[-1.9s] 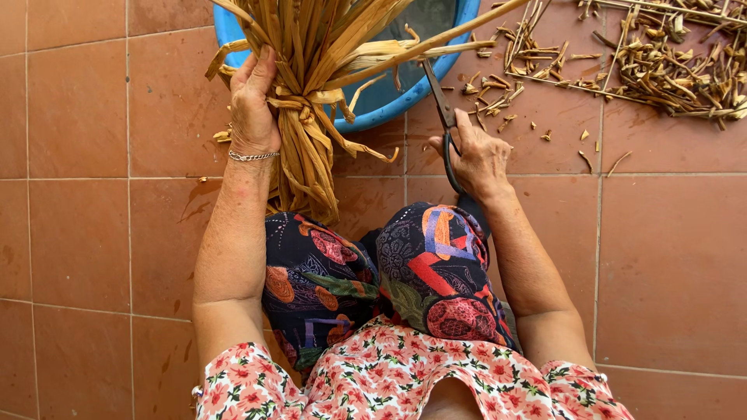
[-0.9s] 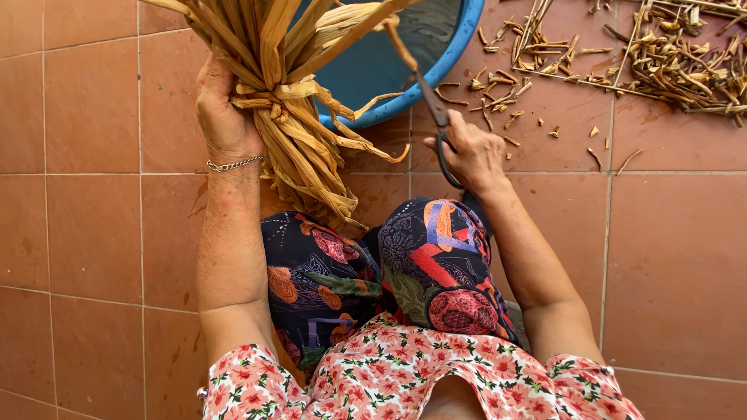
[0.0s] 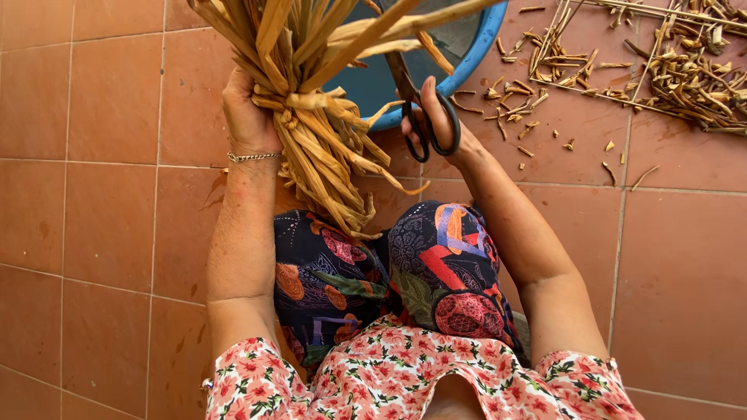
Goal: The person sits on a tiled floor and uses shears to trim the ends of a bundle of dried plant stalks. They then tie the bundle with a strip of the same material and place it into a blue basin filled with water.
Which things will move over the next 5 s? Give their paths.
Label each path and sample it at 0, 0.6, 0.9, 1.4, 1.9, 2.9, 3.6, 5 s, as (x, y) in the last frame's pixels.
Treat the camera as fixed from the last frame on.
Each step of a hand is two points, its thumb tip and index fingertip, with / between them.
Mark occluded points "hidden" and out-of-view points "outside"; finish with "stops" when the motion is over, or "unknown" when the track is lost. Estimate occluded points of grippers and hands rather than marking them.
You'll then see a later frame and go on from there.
bundle of dried stalks: (298, 103) (323, 105) (326, 95) (343, 81) (381, 89) (400, 100) (420, 102) (443, 128)
black metal shears: (409, 91) (511, 115) (551, 146) (523, 167) (593, 87) (576, 108) (545, 122) (586, 101)
dried stalk tie strip: (301, 102) (328, 104) (330, 93) (351, 80) (386, 94) (401, 108) (423, 113) (445, 140)
left hand: (245, 60)/(267, 48) (287, 50)/(308, 44) (280, 41)/(308, 35) (310, 33)/(332, 22) (371, 50)/(377, 38) (406, 71)/(407, 55) (439, 71)/(434, 36) (455, 104)/(459, 81)
right hand: (432, 80)/(402, 108) (521, 132)/(486, 121) (539, 169)/(537, 139) (507, 206)/(527, 141) (632, 132)/(559, 81) (604, 137)/(551, 105) (560, 136)/(524, 125) (569, 121)/(586, 94)

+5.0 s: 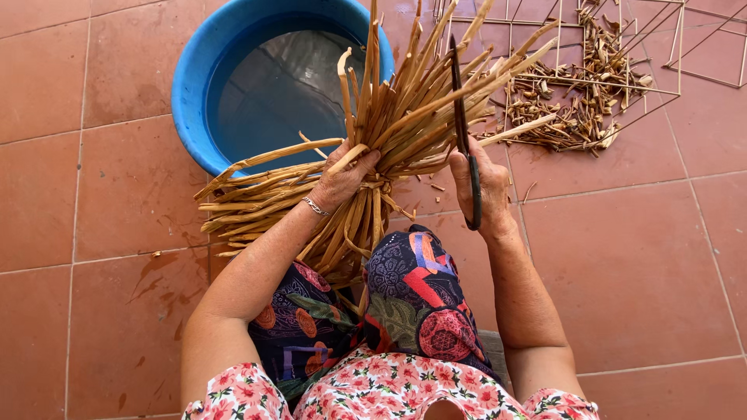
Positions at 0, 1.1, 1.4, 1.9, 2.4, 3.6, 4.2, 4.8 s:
bundle of dried stalks: (371, 175) (374, 175) (374, 170) (377, 174) (382, 179) (389, 183) (390, 182) (396, 186)
black metal shears: (463, 140) (441, 162) (441, 165) (454, 148) (449, 143) (467, 150) (467, 150) (463, 116)
dried stalk tie strip: (375, 184) (380, 184) (379, 179) (382, 182) (386, 186) (393, 191) (394, 190) (399, 194)
left hand: (377, 156)/(376, 140) (382, 135)/(387, 122) (377, 128)/(384, 117) (386, 135)/(387, 124) (391, 145)/(390, 130) (399, 150)/(398, 132) (400, 150)/(400, 137) (406, 156)/(401, 152)
right hand: (456, 154)/(463, 136) (426, 186)/(446, 149) (429, 186)/(444, 154) (438, 177)/(463, 142) (433, 173)/(460, 131) (453, 170)/(472, 133) (453, 175)/(470, 139) (450, 138)/(468, 101)

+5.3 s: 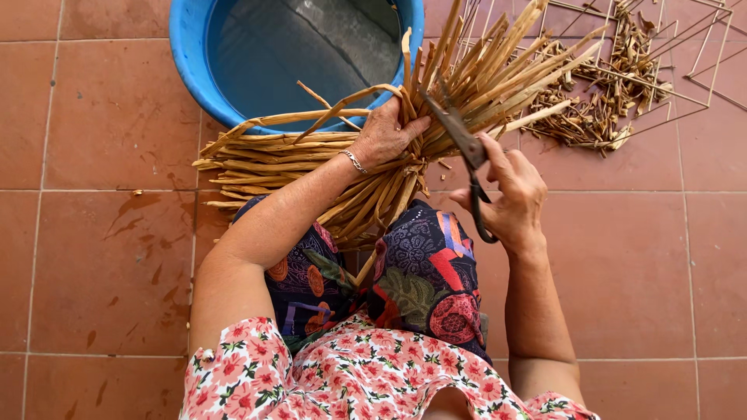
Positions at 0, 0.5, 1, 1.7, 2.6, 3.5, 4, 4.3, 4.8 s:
bundle of dried stalks: (411, 157) (411, 158) (411, 148) (436, 156) (436, 156) (418, 152) (331, 93) (290, 89) (280, 88)
black metal shears: (469, 149) (458, 148) (525, 175) (489, 124) (516, 235) (525, 222) stops
dried stalk tie strip: (414, 166) (414, 165) (415, 150) (440, 158) (440, 158) (419, 155) (346, 93) (297, 82) (305, 87)
left hand: (425, 121)/(420, 108) (426, 120)/(419, 106) (392, 54)/(397, 47) (422, 76)/(425, 83) (426, 190)/(406, 130) (389, 129)/(393, 118) (365, 73)/(348, 39) (348, 47)/(312, 19) (323, 58)/(286, 22)
right hand: (450, 190)/(488, 133) (439, 174)/(468, 129) (515, 190)/(518, 169) (467, 154)/(498, 105) (498, 242)/(518, 241) (418, 168)/(434, 149) (373, 97)/(370, 85) (352, 86)/(357, 57) (329, 94)/(333, 71)

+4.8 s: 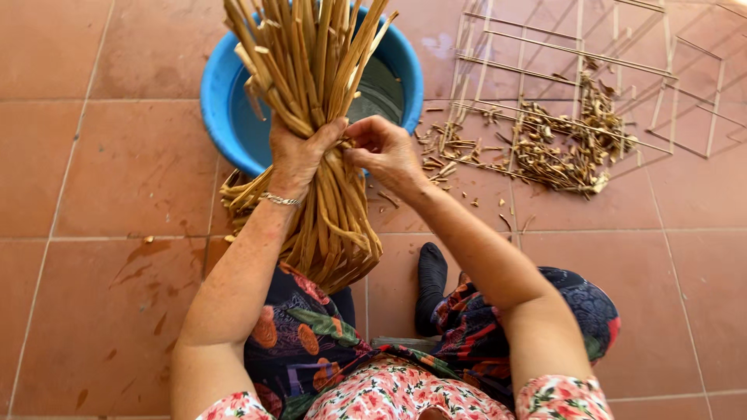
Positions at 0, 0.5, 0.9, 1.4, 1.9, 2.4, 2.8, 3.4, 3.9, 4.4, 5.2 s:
bundle of dried stalks: (321, 146) (338, 187) (341, 175) (338, 168) (329, 163) (323, 158) (309, 152) (301, 151) (307, 149) (308, 147) (318, 150)
dried stalk tie strip: (338, 145) (346, 189) (346, 176) (346, 169) (344, 169) (334, 160) (326, 151) (320, 148) (323, 151) (327, 150) (329, 157)
left hand: (342, 122)/(311, 95) (341, 165)/(338, 134) (339, 147)/(332, 121) (337, 135)/(323, 112) (333, 131)/(319, 108) (328, 125)/(317, 100) (328, 121)/(321, 105) (324, 119)/(317, 104) (332, 118)/(326, 101) (335, 122)/(332, 103) (355, 118)/(335, 90)
right hand: (344, 151)/(347, 133) (349, 177)/(351, 162) (349, 173)/(350, 158) (344, 167)/(353, 159) (349, 164)/(363, 161) (349, 155)/(348, 158) (357, 155)/(355, 140) (366, 144)/(366, 135) (356, 143)/(360, 164) (355, 136)/(351, 138) (346, 106)/(341, 106)

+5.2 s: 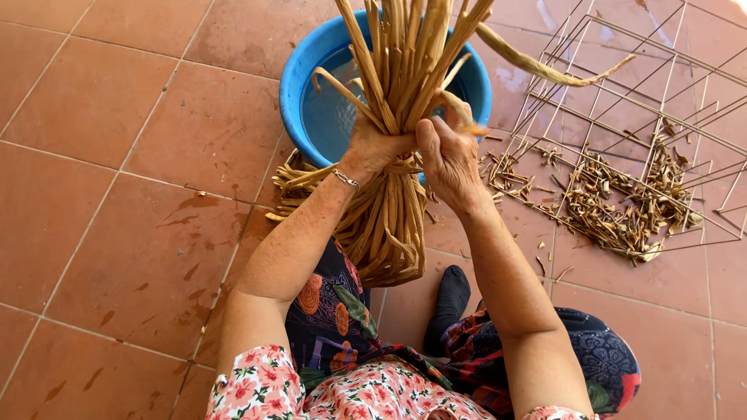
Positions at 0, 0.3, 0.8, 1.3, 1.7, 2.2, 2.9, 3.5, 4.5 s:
bundle of dried stalks: (397, 157) (380, 150) (384, 151) (382, 152) (381, 151) (391, 161) (388, 165) (368, 143) (359, 143)
dried stalk tie strip: (404, 167) (393, 156) (393, 158) (393, 159) (391, 158) (405, 164) (411, 181) (381, 159) (374, 170)
left hand: (428, 135)/(416, 105) (404, 116)/(398, 105) (400, 115)/(396, 103) (398, 116)/(389, 96) (400, 118)/(393, 103) (416, 135)/(413, 119) (423, 144)/(405, 137) (395, 106)/(389, 99) (384, 108)/(377, 85)
right hand: (426, 122)/(418, 121) (438, 125)/(433, 123) (412, 169)/(430, 167) (417, 155)/(415, 164) (410, 166)/(416, 166) (439, 145)/(434, 148) (418, 124)/(414, 117) (382, 149)/(387, 137) (397, 167)/(406, 170)

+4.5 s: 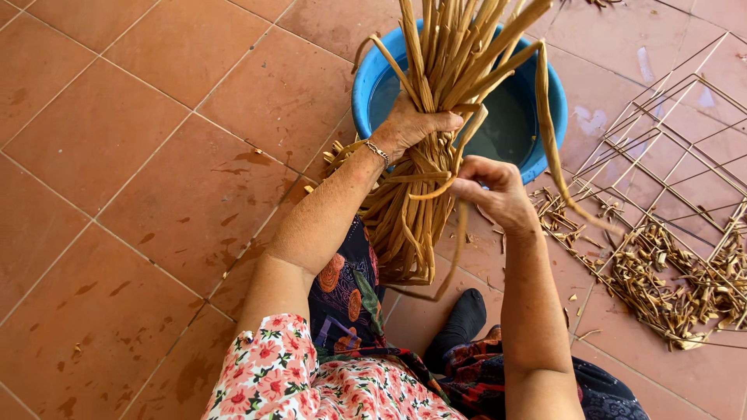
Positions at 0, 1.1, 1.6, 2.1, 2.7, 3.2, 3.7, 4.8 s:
bundle of dried stalks: (430, 152) hidden hidden hidden (366, 90) (375, 100) stops
dried stalk tie strip: (432, 181) (559, 179) (541, 188) (550, 211) (558, 216) (571, 201) (578, 203) (537, 209)
single long dried stalk: (449, 274) (501, 238) (490, 241) (494, 260) (493, 244) (493, 212) (520, 178) (407, 108)
right hand: (456, 184)/(463, 189) (616, 188)/(598, 197) (602, 201)/(585, 201) (616, 225)/(600, 233) (604, 219)/(590, 226) (604, 194)/(594, 202) (619, 190)/(607, 193) (577, 219)/(563, 223)

